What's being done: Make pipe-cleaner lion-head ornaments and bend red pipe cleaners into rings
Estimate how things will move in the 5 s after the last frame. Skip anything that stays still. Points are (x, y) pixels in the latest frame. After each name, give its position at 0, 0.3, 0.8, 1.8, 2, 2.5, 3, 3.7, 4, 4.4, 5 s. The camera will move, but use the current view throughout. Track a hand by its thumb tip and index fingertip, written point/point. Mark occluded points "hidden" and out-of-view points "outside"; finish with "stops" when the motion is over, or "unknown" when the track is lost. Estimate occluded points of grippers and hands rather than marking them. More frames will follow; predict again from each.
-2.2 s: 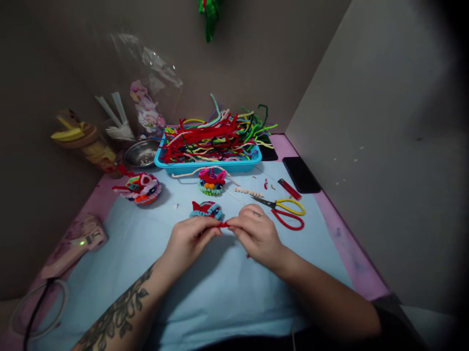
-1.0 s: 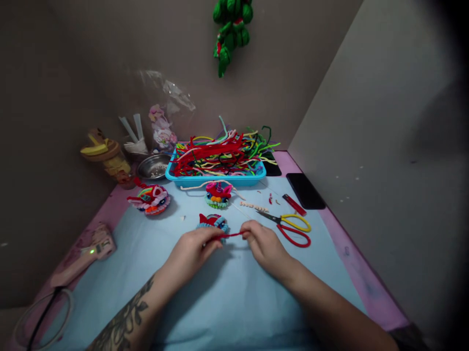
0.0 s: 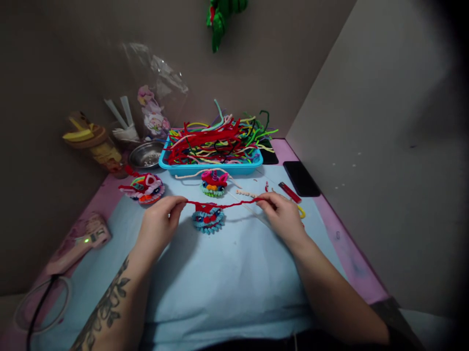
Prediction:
red pipe cleaner: (222, 206) (219, 203) (217, 200) (220, 168) (197, 167) (169, 181) (183, 177) (183, 177) (197, 177) (249, 197) (254, 205)
left hand: (183, 204)/(186, 203) (177, 201)/(177, 203) (166, 199)/(167, 203) (171, 196)/(175, 192) (210, 202)/(210, 194) (206, 201)/(208, 203) (211, 206)/(214, 209) (215, 210)/(217, 216) (212, 209)/(214, 210) (228, 224)/(229, 234) (228, 226)/(234, 231)
right hand: (260, 201)/(256, 200) (260, 202)/(258, 200) (264, 204)/(265, 210) (265, 195)/(266, 200) (252, 197)/(253, 202) (238, 209)/(244, 197) (236, 220)/(249, 203) (230, 229)/(222, 223) (231, 226)/(221, 228) (234, 218)/(228, 220) (227, 220)/(232, 215)

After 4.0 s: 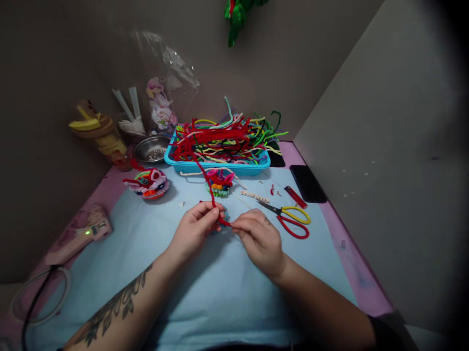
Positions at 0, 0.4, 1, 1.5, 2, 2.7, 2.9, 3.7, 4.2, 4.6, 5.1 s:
red pipe cleaner: (205, 175) (258, 200) (263, 208) (264, 206) (263, 207) (242, 192) (235, 188) (191, 207) (206, 191) (219, 182) (229, 179)
left hand: (220, 209)/(221, 210) (235, 226)/(235, 236) (234, 227)/(240, 233) (233, 227)/(234, 221) (229, 226)/(232, 220) (234, 223)/(226, 225) (229, 218)/(223, 221) (233, 221)/(224, 218) stops
right hand: (238, 228)/(229, 229) (241, 220)/(235, 221) (233, 221)/(238, 217) (243, 211)/(246, 214) (241, 212)/(243, 214) (234, 218)/(236, 222) (232, 220)/(234, 223) (236, 215)/(236, 220) (238, 218)/(238, 221) (231, 225)/(231, 227) (233, 219)/(233, 218)

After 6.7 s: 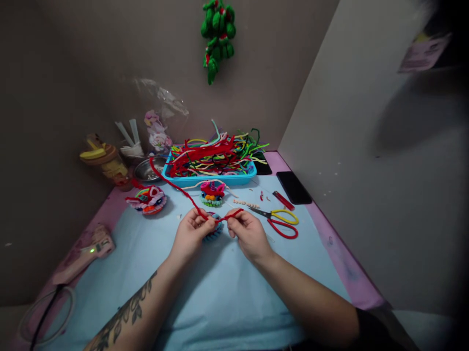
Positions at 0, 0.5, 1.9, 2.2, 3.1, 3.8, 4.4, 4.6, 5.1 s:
red pipe cleaner: (187, 195) (208, 199) (249, 215) (254, 215) (263, 219) (251, 202) (261, 231) (263, 231) (265, 228)
left hand: (215, 220)/(207, 218) (215, 225)/(209, 220) (221, 232)/(212, 222) (225, 237)/(214, 228) (225, 237)/(221, 227) (214, 224)/(208, 222) (223, 236)/(215, 232) (223, 236)/(217, 233) (225, 235)/(223, 245)
right hand: (228, 218)/(229, 221) (223, 231)/(228, 238) (222, 231)/(221, 224) (222, 230)/(222, 231) (229, 219)/(228, 220) (219, 235)/(218, 237) (220, 232)/(226, 232) (220, 233)/(224, 231) (226, 228)/(228, 230)

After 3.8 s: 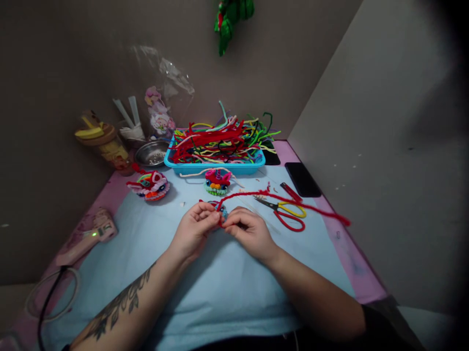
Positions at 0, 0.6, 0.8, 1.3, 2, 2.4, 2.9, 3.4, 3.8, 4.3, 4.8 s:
red pipe cleaner: (262, 193) (272, 223) (274, 224) (277, 220) (267, 211) (271, 210) (233, 214) (235, 246) (223, 266) (230, 226) (228, 226)
left hand: (221, 214)/(214, 212) (230, 227)/(222, 222) (231, 227)/(223, 224) (233, 227)/(230, 236) (230, 230)/(232, 233) (229, 228)/(232, 232) (222, 226)/(221, 234) (224, 229)/(226, 236) (231, 229)/(229, 237) (240, 233)/(237, 235) (233, 232)/(231, 227)
right hand: (226, 226)/(225, 228) (227, 222)/(233, 223) (228, 224)/(231, 221) (234, 218)/(236, 221) (231, 217)/(235, 222) (228, 219)/(233, 221) (236, 228)/(230, 225) (232, 223)/(229, 227) (229, 218)/(232, 223) (240, 205)/(242, 215) (233, 213)/(236, 220)

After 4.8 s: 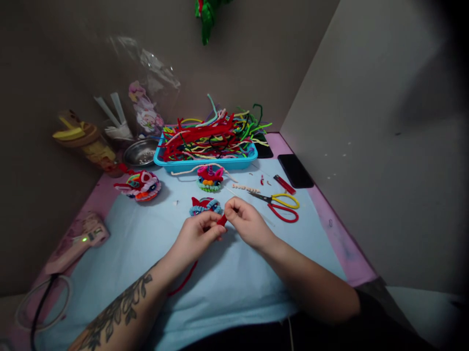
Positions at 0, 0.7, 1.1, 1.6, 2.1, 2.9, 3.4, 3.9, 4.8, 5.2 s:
red pipe cleaner: (221, 222) (217, 220) (217, 215) (219, 218) (220, 216) (221, 212) (221, 210) (219, 215) stops
left hand: (226, 228)/(224, 223) (219, 223)/(215, 231) (222, 219)/(216, 224) (222, 223)/(218, 223) (219, 221)/(218, 218) (223, 218)/(218, 226) (224, 218)/(220, 222) (220, 221)/(218, 229) (213, 210)/(211, 216) (218, 216)/(216, 218)
right hand: (224, 209)/(227, 216) (228, 212)/(227, 217) (226, 206)/(222, 205) (226, 209)/(227, 214) (233, 208)/(230, 214) (219, 216)/(218, 215) (220, 212)/(222, 218) (224, 214)/(221, 217) (224, 210)/(220, 211) (229, 209)/(228, 216)

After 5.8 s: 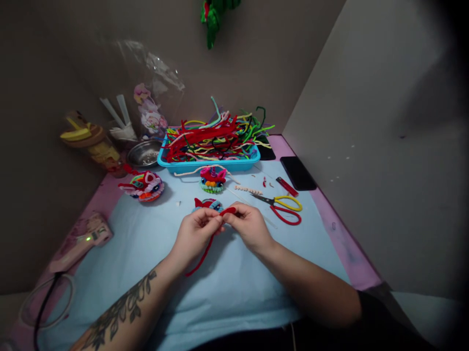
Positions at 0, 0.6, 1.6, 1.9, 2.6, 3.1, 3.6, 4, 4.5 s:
red pipe cleaner: (226, 212) (228, 213) (222, 218) (216, 211) (222, 213) stops
left hand: (225, 217)/(222, 219) (227, 224)/(225, 227) (218, 219)/(217, 222) (211, 207)/(209, 212) (219, 222)/(217, 208) (219, 223)/(222, 221) (218, 218)/(212, 229) (217, 217)/(214, 227) (217, 219)/(217, 224)
right hand: (221, 215)/(225, 219) (228, 214)/(228, 219) (224, 222)/(220, 220) (220, 218)/(220, 217) (231, 213)/(234, 220) (231, 217)/(232, 224) (231, 218)/(223, 211) (231, 217)/(224, 210) (229, 213)/(225, 215)

